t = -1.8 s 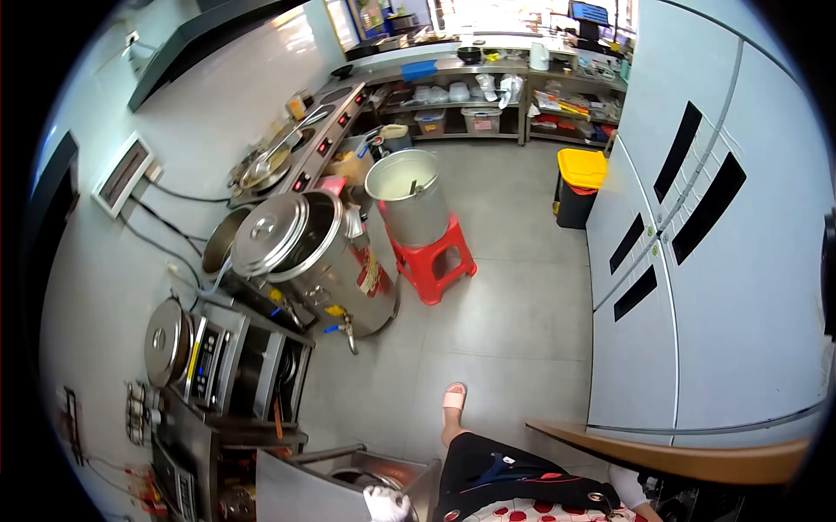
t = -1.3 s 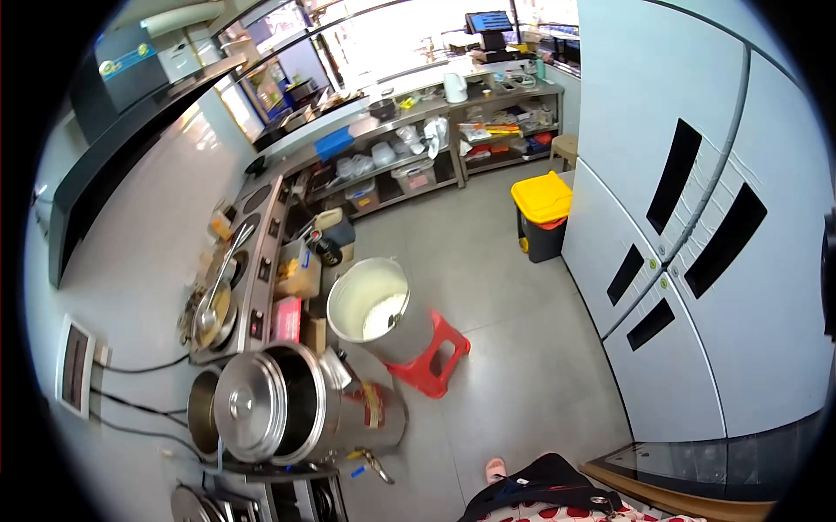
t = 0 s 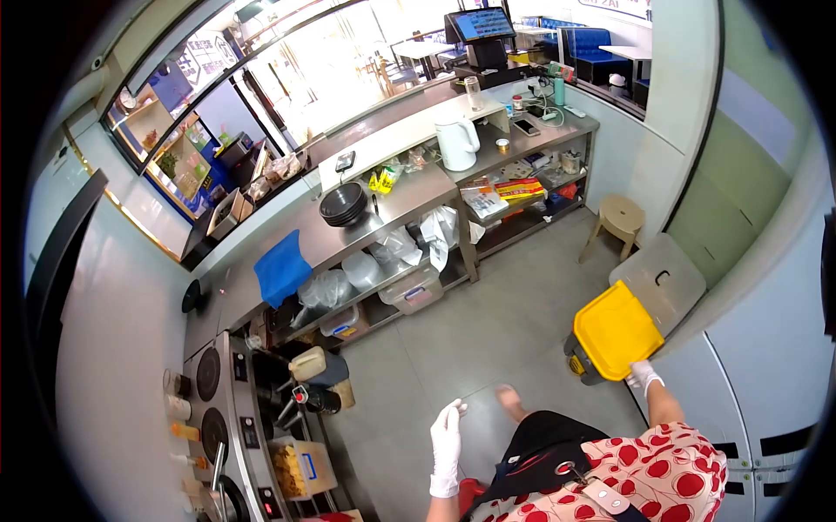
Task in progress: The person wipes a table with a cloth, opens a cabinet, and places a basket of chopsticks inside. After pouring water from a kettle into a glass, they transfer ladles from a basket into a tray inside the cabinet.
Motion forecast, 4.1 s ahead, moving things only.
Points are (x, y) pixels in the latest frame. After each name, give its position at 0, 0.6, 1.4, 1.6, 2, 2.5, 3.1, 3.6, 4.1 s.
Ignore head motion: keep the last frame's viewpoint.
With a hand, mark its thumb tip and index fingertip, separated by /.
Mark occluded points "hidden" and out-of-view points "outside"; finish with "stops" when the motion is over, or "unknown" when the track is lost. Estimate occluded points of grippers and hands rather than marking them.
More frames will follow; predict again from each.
white electric kettle: (457, 142) (457, 142) (455, 139) (454, 142) (452, 142) (469, 111) (501, 80) stops
left hand: (453, 411)/(458, 403) (370, 289)/(378, 292) (430, 131)/(437, 134) (432, 132)/(442, 131) (435, 132)/(442, 134) (434, 104)/(438, 107) (477, 91)/(462, 86) (458, 106)/(447, 102) (454, 111)/(446, 107)
right hand: (628, 363)/(626, 368) (492, 180)/(492, 184) (460, 130)/(464, 127) (462, 131)/(465, 130) (460, 129)/(466, 128) (476, 97)/(479, 96) (503, 61)/(504, 60) (496, 58)/(496, 58) (497, 57)/(495, 57)

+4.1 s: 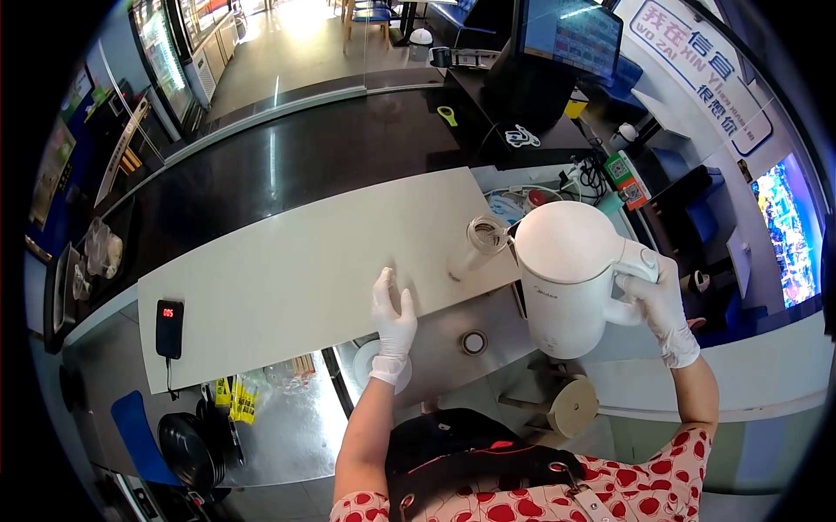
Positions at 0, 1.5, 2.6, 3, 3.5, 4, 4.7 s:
white electric kettle: (568, 278) (574, 282) (573, 283) (571, 283) (568, 282) (563, 280) (458, 365)
left hand: (404, 293)/(388, 270) (399, 293)/(387, 272) (399, 293)/(386, 272) (398, 294)/(386, 272) (398, 294)/(385, 272) (397, 293)/(385, 271) (293, 444)/(279, 423)
right hand: (624, 282)/(615, 254) (630, 279)/(624, 254) (629, 274)/(623, 253) (628, 273)/(622, 250) (623, 271)/(619, 254) (617, 279)/(611, 253) (526, 394)/(527, 365)

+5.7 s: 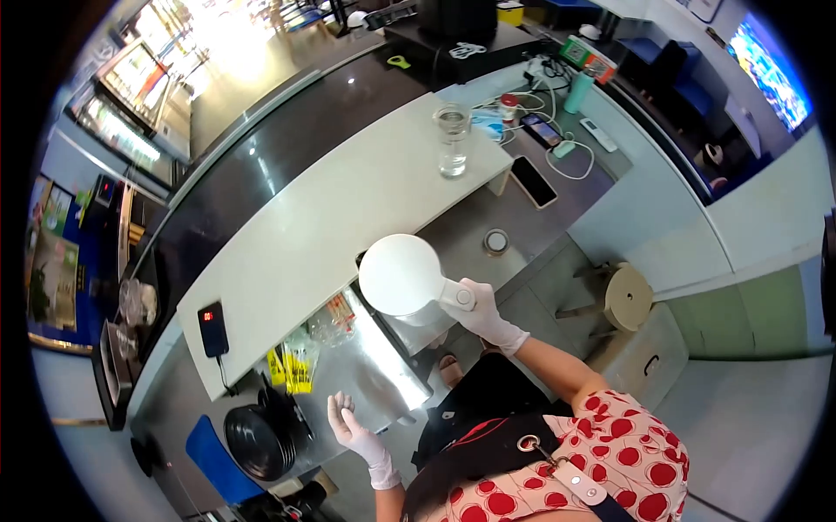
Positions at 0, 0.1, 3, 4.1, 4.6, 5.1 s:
clear drinking glass: (452, 141) (452, 141) (452, 141) (608, 89) hidden hidden
white remote control: (598, 134) (598, 134) (639, 107) (630, 100) (630, 100) hidden
left hand: (344, 412)/(331, 397) (347, 408)/(334, 393) (566, 137)/(539, 131) (522, 197)/(494, 188) (497, 297)/(470, 280) outside
right hand: (442, 304)/(455, 301) (449, 305)/(457, 294) (644, 120)/(649, 104) (593, 121)/(606, 119) (613, 147)/(620, 152) (513, 359)/(504, 355)

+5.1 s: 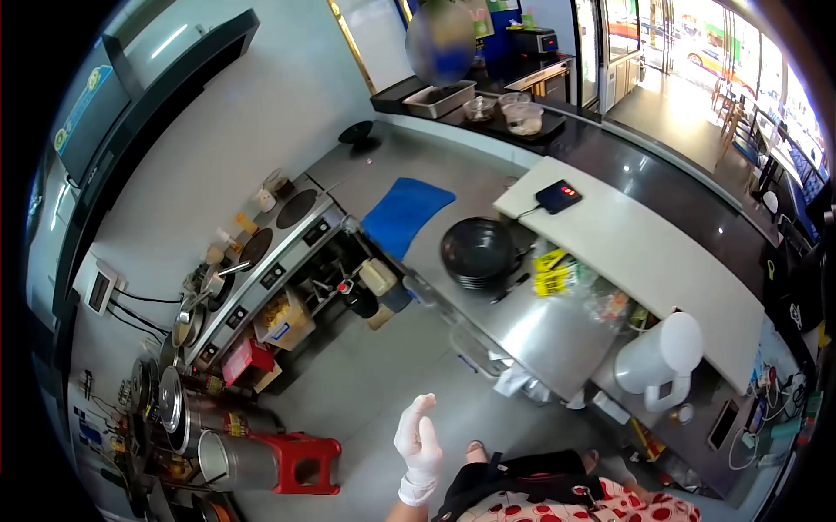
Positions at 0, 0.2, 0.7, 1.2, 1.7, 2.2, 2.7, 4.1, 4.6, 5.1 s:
perforated metal basket of ladles: (439, 99) (439, 99) (439, 99) (439, 99) (439, 99) (439, 102) (431, 112) (200, 502) outside outside
left hand: (427, 423)/(427, 400) (336, 400)/(339, 384) (302, 276)/(307, 272) (303, 255)/(305, 261) (314, 240)/(316, 246) (316, 239)/(317, 245) (301, 269)/(303, 276) outside outside outside
right hand: (593, 465)/(594, 457) (495, 404)/(498, 408) (376, 166)/(376, 169) (418, 114)/(423, 99) (419, 110)/(423, 102) (432, 109)/(435, 111) (418, 118)/(417, 121) (205, 471)/(205, 475) outside outside

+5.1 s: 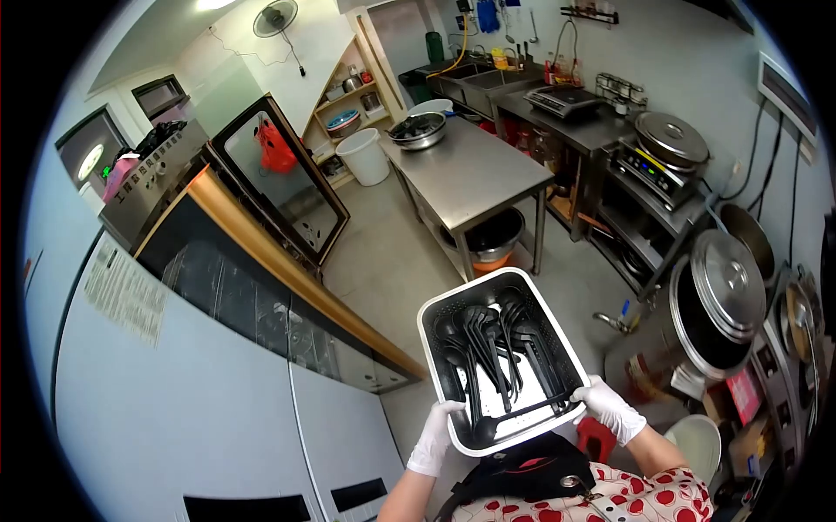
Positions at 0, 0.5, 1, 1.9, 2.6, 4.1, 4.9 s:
perforated metal basket of ladles: (502, 360) (380, 222) (323, 236) (286, 209) (230, 238) (234, 280) (237, 283)
small black bowl: hidden hidden hidden hidden hidden (222, 234) (261, 249)
left hand: (460, 407)/(467, 400) (376, 272)/(379, 268) (338, 269)/(338, 268) (294, 231)/(296, 232) (249, 245)/(248, 249) (250, 260)/(254, 276) (253, 262)/(259, 272)
right hand: (572, 399)/(563, 390) (462, 225)/(456, 233) (435, 240)/(437, 244) (412, 207)/(411, 213) (216, 194)/(211, 197) (230, 237)/(231, 242) (267, 254)/(271, 254)

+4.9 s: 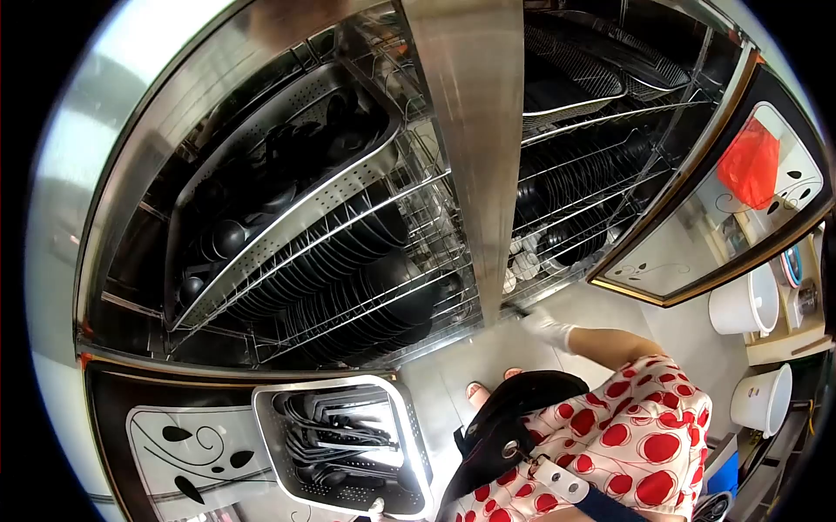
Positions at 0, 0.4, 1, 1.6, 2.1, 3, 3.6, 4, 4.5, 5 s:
perforated metal basket of ladles: (342, 445) (347, 446) (358, 458) (351, 458) (346, 449) (328, 414) stops
small black bowl: (516, 311) hidden hidden (431, 235) (432, 251) stops
bunch of black ladles: (281, 176) (281, 176) (281, 176) (281, 176) (281, 176) (281, 176) (241, 210) (235, 215) (236, 180) (192, 244)
left hand: (378, 495)/(380, 481) (384, 493)/(386, 481) (390, 505)/(392, 493) (386, 505)/(383, 488) (383, 506)/(375, 487) (380, 470)/(362, 457) (377, 471)/(363, 459) (378, 473)/(363, 459) (376, 470)/(363, 458) (372, 468)/(359, 456)
right hand: (514, 315)/(519, 316) (542, 227)/(544, 229) (538, 210)/(539, 212) (453, 244)/(455, 238) (510, 254)/(510, 246) (198, 245)/(215, 159) (216, 274)/(219, 236) (217, 253)/(214, 223) (202, 209)/(186, 165) (173, 278)/(156, 257)

